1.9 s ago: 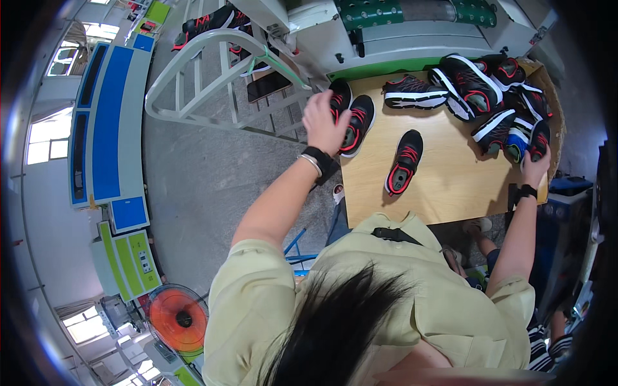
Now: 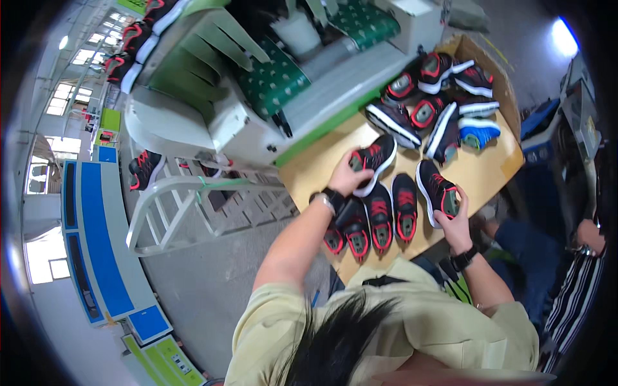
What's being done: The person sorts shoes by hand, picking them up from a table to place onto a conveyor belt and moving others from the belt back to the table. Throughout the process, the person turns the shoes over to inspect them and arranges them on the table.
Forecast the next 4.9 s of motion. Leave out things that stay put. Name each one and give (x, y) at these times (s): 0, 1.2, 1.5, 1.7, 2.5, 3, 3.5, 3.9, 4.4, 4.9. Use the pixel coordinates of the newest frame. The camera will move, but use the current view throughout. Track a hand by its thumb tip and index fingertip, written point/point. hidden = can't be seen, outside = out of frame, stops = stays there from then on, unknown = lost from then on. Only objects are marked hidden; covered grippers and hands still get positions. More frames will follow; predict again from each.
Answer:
black sneaker with red laces: (374, 162) (258, 51) (258, 51) (258, 51) (258, 51) hidden hidden hidden hidden hidden
black sneaker with red laces: (437, 191) (340, 4) (340, 4) (340, 4) (340, 4) hidden hidden hidden hidden hidden
black sneaker with red laces: hidden (466, 104) (464, 153) (437, 211) (447, 195) (360, 6) (369, 7) (369, 7) (369, 7) hidden
black sneaker with red laces: (393, 124) (393, 124) (393, 124) (393, 124) (393, 158) (270, 55) (291, 50) stops
black sneaker with red laces: (442, 133) (442, 133) (442, 133) (442, 133) (442, 133) (445, 139) (446, 143) (445, 180) (450, 204) (447, 211)
black sneaker with red laces: hidden hidden hidden hidden hidden hidden (442, 94) (442, 94) (447, 105) (328, 162)
left hand: (369, 170)/(355, 147) (363, 229)/(359, 206) (364, 210)/(355, 187) (383, 157)/(372, 138) (386, 164)/(380, 145) (296, 78)/(259, 70) (362, 239)/(355, 212) (364, 221)/(357, 194) (429, 100)/(445, 79) (338, 180)/(317, 174)
right hand: (437, 212)/(454, 184) (455, 91)/(452, 99) (453, 162)/(465, 138) (432, 229)/(438, 201) (451, 209)/(462, 183) (372, 48)/(378, 17) (446, 165)/(448, 165) (445, 197)/(458, 178) (437, 225)/(447, 201) (421, 147)/(442, 127)

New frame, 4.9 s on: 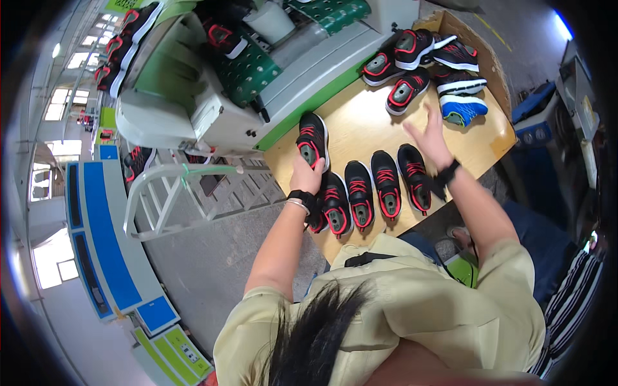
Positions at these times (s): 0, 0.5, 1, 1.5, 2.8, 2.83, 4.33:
black sneaker with red laces: (415, 179) (415, 179) (413, 124) outside hidden hidden hidden
black sneaker with red laces: (408, 92) (359, 127) (240, 52) (239, 59) hidden hidden hidden
black sneaker with red laces: hidden hidden hidden hidden (436, 147) (434, 148) (417, 179)
black sneaker with red laces: (412, 48) (412, 48) (412, 48) (412, 48) (412, 48) (412, 48) (245, 49)
left hand: (322, 159)/(302, 155) (372, 123)/(342, 108) (257, 48)/(228, 52) (316, 185)/(294, 158) (334, 204)/(326, 186) (333, 204)/(325, 186) (262, 46)/(226, 42)
right hand: (403, 124)/(426, 105) (384, 167)/(389, 116) (424, 144)/(440, 112) (329, 42)/(324, 11) (430, 146)/(432, 130) (428, 156)/(430, 140) (412, 202)/(430, 175)

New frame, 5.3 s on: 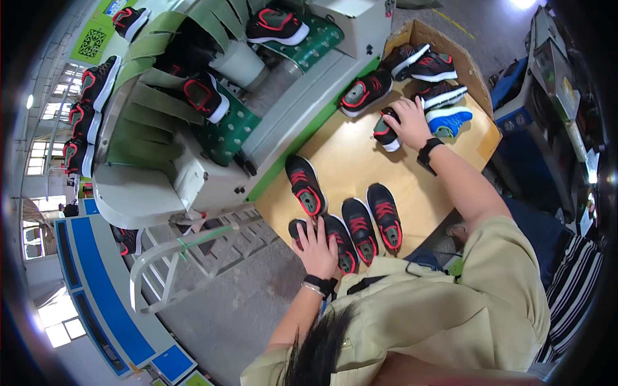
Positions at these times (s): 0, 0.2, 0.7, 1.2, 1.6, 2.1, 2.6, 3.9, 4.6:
black sneaker with red laces: (360, 231) (360, 231) (360, 231) (360, 231) (360, 231) (360, 231) (360, 231) (358, 214) (286, 29)
black sneaker with red laces: (385, 217) (385, 217) (385, 217) (385, 204) (305, 34) (280, 27) (280, 27) hidden hidden
black sneaker with red laces: (389, 128) (413, 156) (366, 194) (211, 130) (194, 127) (194, 127) (194, 127) (194, 127) hidden
black sneaker with red laces: hidden hidden hidden hidden hidden (472, 130) (472, 130) (228, 151) (210, 116)
left hand: (332, 237)/(319, 219) (330, 234)/(318, 217) (375, 214)/(338, 180) (228, 119)/(194, 128) (260, 149)/(218, 137) (347, 237)/(340, 219) (347, 233)/(341, 217) (245, 156)/(208, 148) (309, 210)/(285, 188)
right hand: (385, 119)/(392, 107) (406, 167)/(411, 150) (378, 213)/(376, 163) (389, 230)/(394, 193) (318, 58)/(317, 16) (367, 209)/(357, 197) (366, 167)/(368, 129) (361, 242)/(362, 204) (285, 29)/(290, 3)

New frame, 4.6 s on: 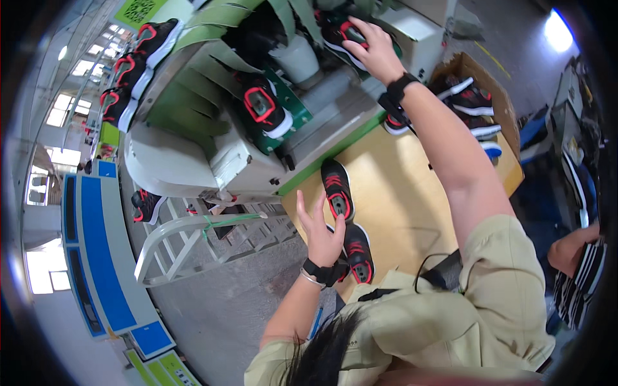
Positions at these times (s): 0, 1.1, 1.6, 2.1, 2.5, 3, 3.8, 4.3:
black sneaker with red laces: (337, 190) (337, 190) (337, 190) (337, 190) (337, 190) (337, 190) (335, 179) (372, 173)
black sneaker with red laces: hidden (413, 182) (413, 182) (413, 182) (413, 182) (405, 172) (382, 173) hidden
black sneaker with red laces: hidden hidden hidden hidden hidden hidden (321, 247) (247, 92)
left hand: (339, 215)/(320, 190) (436, 339)/(441, 337) (439, 341)/(443, 338) (434, 329)/(436, 326) (437, 313)/(447, 306) (333, 272)/(332, 263) (320, 278)/(302, 237) (264, 90)/(230, 96)
right hand: (347, 40)/(355, 17) (466, 152)/(459, 135) (460, 187)/(454, 171) (458, 172)/(454, 157) (435, 160)/(427, 138) (394, 189)/(408, 151) (335, 211)/(344, 176) (393, 164)/(389, 140)

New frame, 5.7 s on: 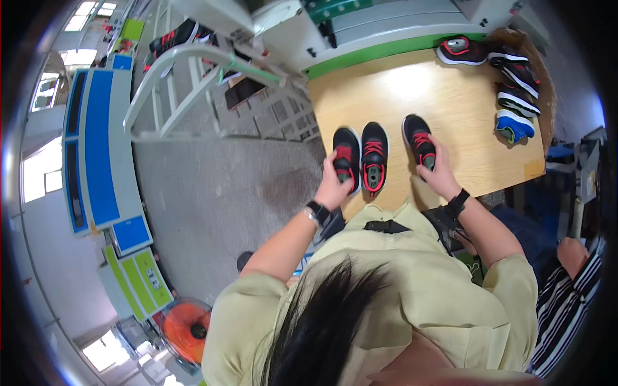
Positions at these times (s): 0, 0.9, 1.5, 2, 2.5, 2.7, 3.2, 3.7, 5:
black sneaker with red laces: (346, 159) (376, 160) stops
black sneaker with red laces: (462, 50) (462, 50) (462, 50) (462, 50) (468, 63) (457, 109) (449, 136) stops
black sneaker with red laces: hidden (461, 79) (454, 96) (361, 90) (344, 122) (340, 135) (345, 143) (338, 143) (341, 151)
black sneaker with red laces: (518, 101) (518, 101) (518, 101) (518, 101) (518, 101) (518, 101) (518, 111) (457, 71) (359, 97)
blue sneaker with white sole: (514, 127) (514, 127) (514, 127) (514, 127) (514, 127) (514, 127) (514, 127) hidden (470, 258)
left hand: (350, 181)/(334, 153) (360, 159)/(356, 148) (366, 148)/(357, 125) (373, 106)/(346, 81) (348, 143)/(324, 124) (348, 160)/(326, 139) (338, 161)/(324, 146) (349, 156)/(335, 131) (350, 109)/(336, 78)
right hand: (418, 167)/(432, 136) (465, 95)/(481, 69) (466, 116)/(467, 91) (449, 78)/(460, 60) (463, 58)/(473, 48) (460, 125)/(455, 104) (522, 104)/(535, 114) (448, 84)/(456, 69) (452, 244)/(469, 251)

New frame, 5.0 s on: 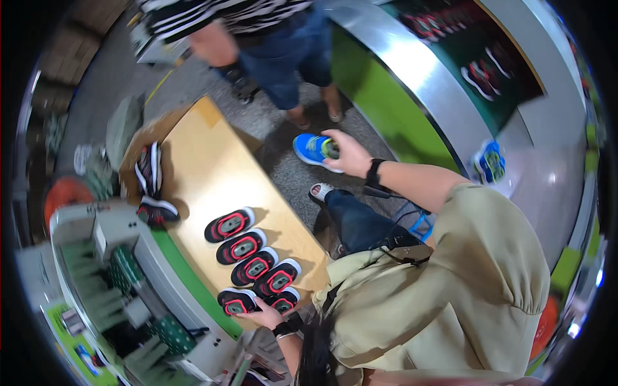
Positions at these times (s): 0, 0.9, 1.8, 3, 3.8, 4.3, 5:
black sneaker with red laces: (229, 225) (229, 225) (229, 225) (169, 251) hidden hidden hidden
black sneaker with red laces: hidden hidden (179, 231) (163, 351) (150, 356) stops
black sneaker with red laces: (157, 210) (157, 210) (157, 210) (157, 210) (176, 222) (212, 226) (210, 275)
left hand: (253, 299)/(235, 312) (260, 288)/(232, 305) (278, 293)/(250, 311) (156, 343)/(159, 358) (284, 326)/(268, 336) (262, 302)/(247, 312) (274, 285)/(249, 311)
right hand: (326, 162)/(325, 135) (371, 199)/(366, 195) (199, 203)/(179, 199) (180, 239)/(157, 229) (199, 205)/(183, 202) (237, 198)/(216, 199) (201, 226)/(207, 216)

